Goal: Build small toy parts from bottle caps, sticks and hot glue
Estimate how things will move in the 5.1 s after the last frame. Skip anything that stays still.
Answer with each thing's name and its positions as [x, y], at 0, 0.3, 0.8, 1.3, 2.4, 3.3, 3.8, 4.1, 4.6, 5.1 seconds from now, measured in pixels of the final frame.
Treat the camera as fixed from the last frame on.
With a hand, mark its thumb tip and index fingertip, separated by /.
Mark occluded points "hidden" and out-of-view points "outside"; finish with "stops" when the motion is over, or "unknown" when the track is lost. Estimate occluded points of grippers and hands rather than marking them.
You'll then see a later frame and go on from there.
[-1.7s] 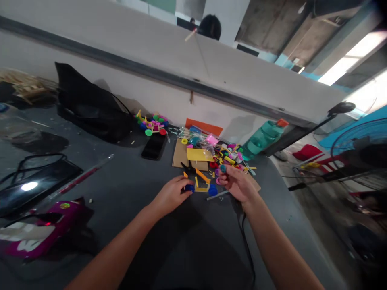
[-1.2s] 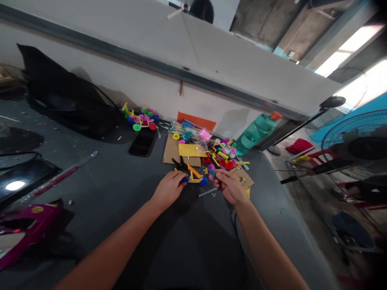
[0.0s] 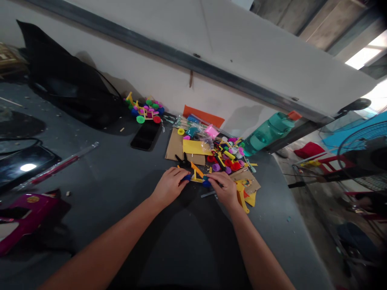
right hand: [211, 179]/[206, 176] [211, 179]/[206, 176] [211, 180]/[206, 176] [209, 180]/[204, 177] [213, 184]/[206, 179] [218, 179]/[216, 169] [211, 180]/[210, 176] [211, 181]/[209, 175] [214, 182]/[214, 169] [209, 186]/[209, 178]

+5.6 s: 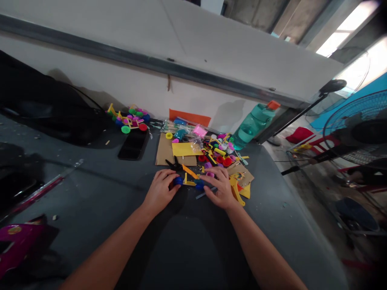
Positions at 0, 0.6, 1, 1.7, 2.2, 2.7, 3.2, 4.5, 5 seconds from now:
toy frame of yellow sticks with blue cap wheels: [189, 183] [190, 183] [190, 184] [153, 158] [141, 158] [143, 155] [140, 155] [142, 157] [142, 157]
small teal bottle cap: [198, 182] hidden hidden [168, 152] [148, 149] [150, 147] hidden hidden hidden
left hand: [178, 183]/[180, 176] [179, 184]/[180, 176] [178, 186]/[178, 177] [145, 169]/[143, 160] [144, 170]/[136, 165] [140, 170]/[137, 162] [139, 170]/[136, 160] [165, 173]/[168, 166] [188, 186]/[189, 184]
right hand: [206, 187]/[200, 177] [209, 184]/[204, 175] [216, 177]/[214, 168] [172, 157]/[168, 149] [157, 149]/[148, 146] [157, 148]/[149, 144] [162, 145]/[157, 141] [184, 166]/[187, 170] [191, 188]/[189, 194]

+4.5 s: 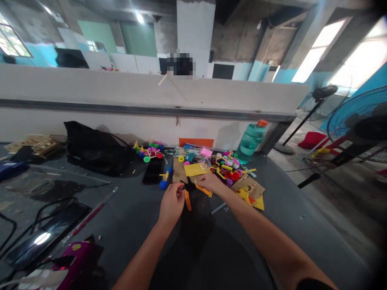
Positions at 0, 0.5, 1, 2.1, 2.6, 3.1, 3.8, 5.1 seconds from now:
toy frame of yellow sticks with blue cap wheels: [166, 178] [166, 178] [166, 178] [193, 192] [204, 198] stops
short white stick: hidden [202, 198] [202, 199] [219, 191] [219, 196] [218, 198] stops
left hand: [183, 190]/[185, 184] [202, 195]/[202, 194] [203, 198]/[201, 200] [183, 197]/[183, 190] [195, 201]/[196, 193] stops
right hand: [197, 183]/[200, 187] [204, 197]/[204, 203] [201, 201]/[201, 204] [221, 194]/[220, 192] [224, 196]/[223, 197] [222, 198]/[221, 198] [219, 198]/[217, 197] [218, 197]/[217, 196]

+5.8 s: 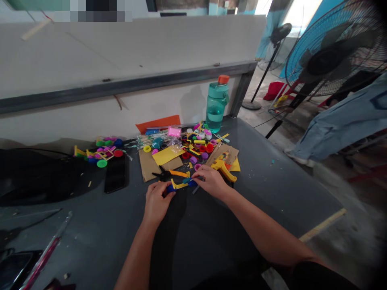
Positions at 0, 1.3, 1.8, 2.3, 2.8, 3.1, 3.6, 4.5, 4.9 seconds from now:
toy frame of yellow sticks with blue cap wheels: [180, 185] [132, 172] stops
short white stick: [192, 179] [194, 174] [181, 187] [153, 182] [156, 179] stops
left hand: [173, 192]/[172, 183] [132, 183]/[123, 180] [178, 193]/[183, 189] [150, 184]/[156, 191] [155, 182]/[159, 190] stops
right hand: [194, 178]/[192, 178] [199, 174]/[198, 175] [185, 186]/[184, 189] [186, 142]/[182, 143] [183, 143]/[175, 144] [187, 133]/[182, 135] unknown

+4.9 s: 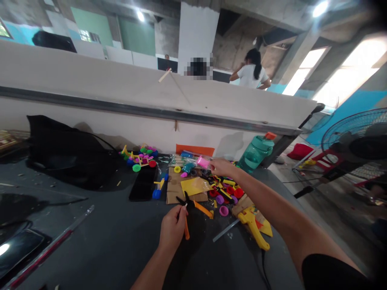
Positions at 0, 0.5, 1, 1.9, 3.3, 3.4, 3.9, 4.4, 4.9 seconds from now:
short white stick: [186, 205] [187, 207] [230, 202] hidden [233, 207] [233, 207] [232, 202] [208, 189] [187, 181]
pale stick with pinkish tip: [210, 164] [221, 206] [239, 209] [239, 205] [240, 205] [240, 205] [235, 201] [211, 188] [190, 179]
left hand: [185, 208]/[186, 217] [186, 209]/[190, 212] [232, 202]/[233, 215] [232, 206]/[238, 220] [234, 214]/[233, 227] [235, 213]/[234, 224] [230, 208]/[229, 218] [207, 195]/[207, 200] [186, 189]/[185, 193]
right hand: [213, 171]/[211, 170] [223, 206]/[220, 198] [245, 204]/[243, 206] [240, 201]/[242, 207] [240, 205]/[241, 210] [240, 204]/[241, 210] [237, 205]/[232, 204] [266, 222]/[266, 221] [224, 228]/[226, 224]

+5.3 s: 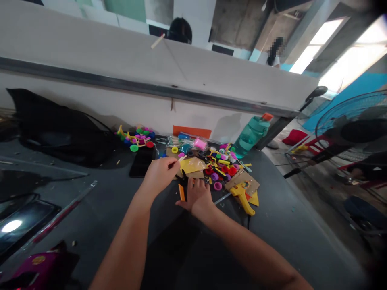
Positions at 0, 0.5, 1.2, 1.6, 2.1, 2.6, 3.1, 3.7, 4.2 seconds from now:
orange-handled cutting pliers: [184, 183] [201, 172] [201, 176] [200, 176] [200, 177] [200, 176] [201, 178] [207, 170] [206, 171]
left hand: [179, 164]/[180, 170] [180, 162]/[183, 169] [185, 164]/[186, 172] [185, 165]/[186, 172] [185, 165]/[186, 171] [186, 165]/[186, 172] [186, 163]/[187, 171] [180, 174]/[178, 180] [184, 166]/[182, 174]
right hand: [178, 200]/[191, 179] [204, 193]/[198, 183] [203, 195]/[199, 190] [203, 195]/[198, 190] [204, 196]/[198, 190] [201, 196]/[197, 190] [204, 196]/[198, 191] [209, 188]/[204, 184] [207, 188]/[204, 186]

